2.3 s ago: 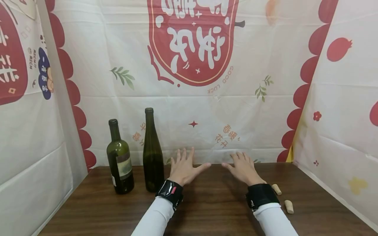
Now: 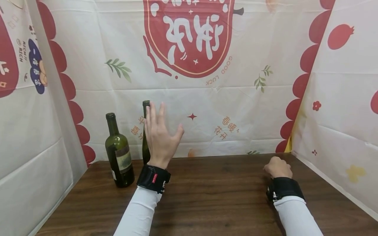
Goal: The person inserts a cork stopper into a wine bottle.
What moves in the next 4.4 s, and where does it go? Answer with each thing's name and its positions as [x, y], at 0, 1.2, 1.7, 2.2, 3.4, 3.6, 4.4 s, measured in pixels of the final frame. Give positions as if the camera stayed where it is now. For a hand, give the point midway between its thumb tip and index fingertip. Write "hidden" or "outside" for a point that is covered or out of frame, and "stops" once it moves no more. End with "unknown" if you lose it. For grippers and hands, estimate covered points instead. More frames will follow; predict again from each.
tall tapered green wine bottle: [146, 148] [146, 148] [157, 145] [157, 145] [188, 154] [193, 155] [212, 164]
beige cork stopper: hidden hidden hidden hidden hidden [247, 129] [244, 117]
left hand: [177, 113] [153, 122] [157, 123] [160, 123] [195, 132] [200, 134] [223, 144]

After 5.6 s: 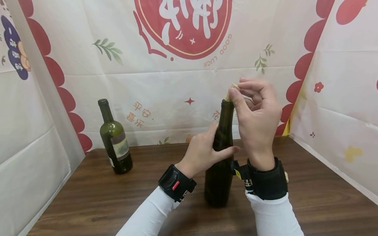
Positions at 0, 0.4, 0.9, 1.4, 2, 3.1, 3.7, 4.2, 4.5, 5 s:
right hand: [241, 86] [240, 87] [234, 90] [233, 92] [228, 91] [231, 101] [231, 102] [227, 102] [225, 113] [225, 121]

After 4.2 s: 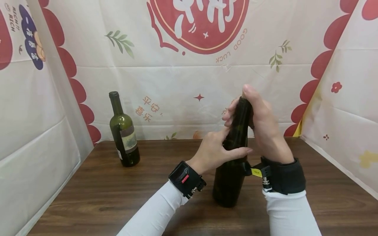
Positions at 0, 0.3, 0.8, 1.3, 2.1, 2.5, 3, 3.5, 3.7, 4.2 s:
tall tapered green wine bottle: [232, 157] [232, 157] [232, 157] [237, 151] [249, 133] [253, 131] [260, 128] [266, 124] [268, 123] [274, 123]
beige cork stopper: [246, 94] [248, 95] [246, 94] [249, 89] [262, 81] [268, 79] [277, 77] [284, 75] [287, 75] [292, 74]
left hand: [251, 141] [251, 145] [246, 142] [212, 115] [151, 89] [124, 88] [117, 98] [122, 105] [124, 107] [126, 108]
right hand: [243, 99] [239, 111] [238, 119] [241, 113] [256, 103] [263, 103] [270, 105] [276, 108] [278, 110] [284, 114]

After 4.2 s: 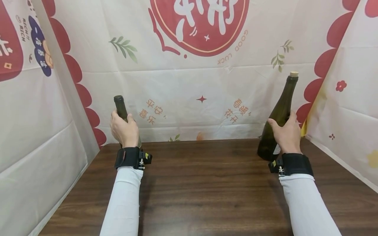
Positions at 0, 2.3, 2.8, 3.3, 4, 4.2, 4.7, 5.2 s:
shorter labeled green wine bottle: [128, 136] [159, 138] [175, 140] [190, 144] [206, 149] [209, 151] [215, 156] [216, 159]
beige cork stopper: hidden hidden hidden [261, 123] [247, 100] [240, 97] [229, 99] [221, 105]
left hand: [130, 111] [163, 110] [180, 113] [198, 119] [216, 125] [219, 128] [227, 132] [229, 135]

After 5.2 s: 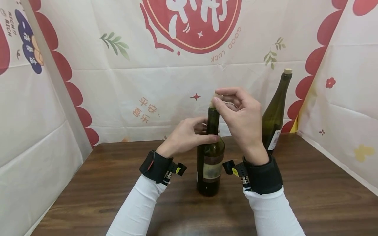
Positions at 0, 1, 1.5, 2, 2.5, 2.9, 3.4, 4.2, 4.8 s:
left hand: [223, 133] [224, 133] [225, 133] [227, 136] [227, 136] [224, 140] [226, 140] [225, 139] [224, 137]
right hand: [221, 96] [222, 101] [220, 102] [222, 95] [221, 102] [222, 104] [223, 104] [223, 104] [219, 103]

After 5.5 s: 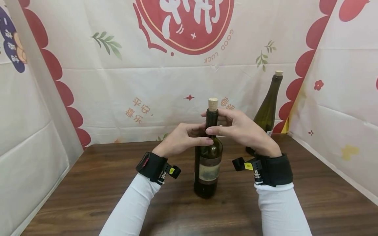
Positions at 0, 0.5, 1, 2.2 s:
shorter labeled green wine bottle: [209, 158] [212, 153] [226, 143] [267, 135]
beige cork stopper: [213, 104] [218, 100] [234, 94] [285, 90]
left hand: [218, 133] [209, 130] [176, 117] [158, 123]
right hand: [211, 124] [217, 120] [233, 112] [282, 107]

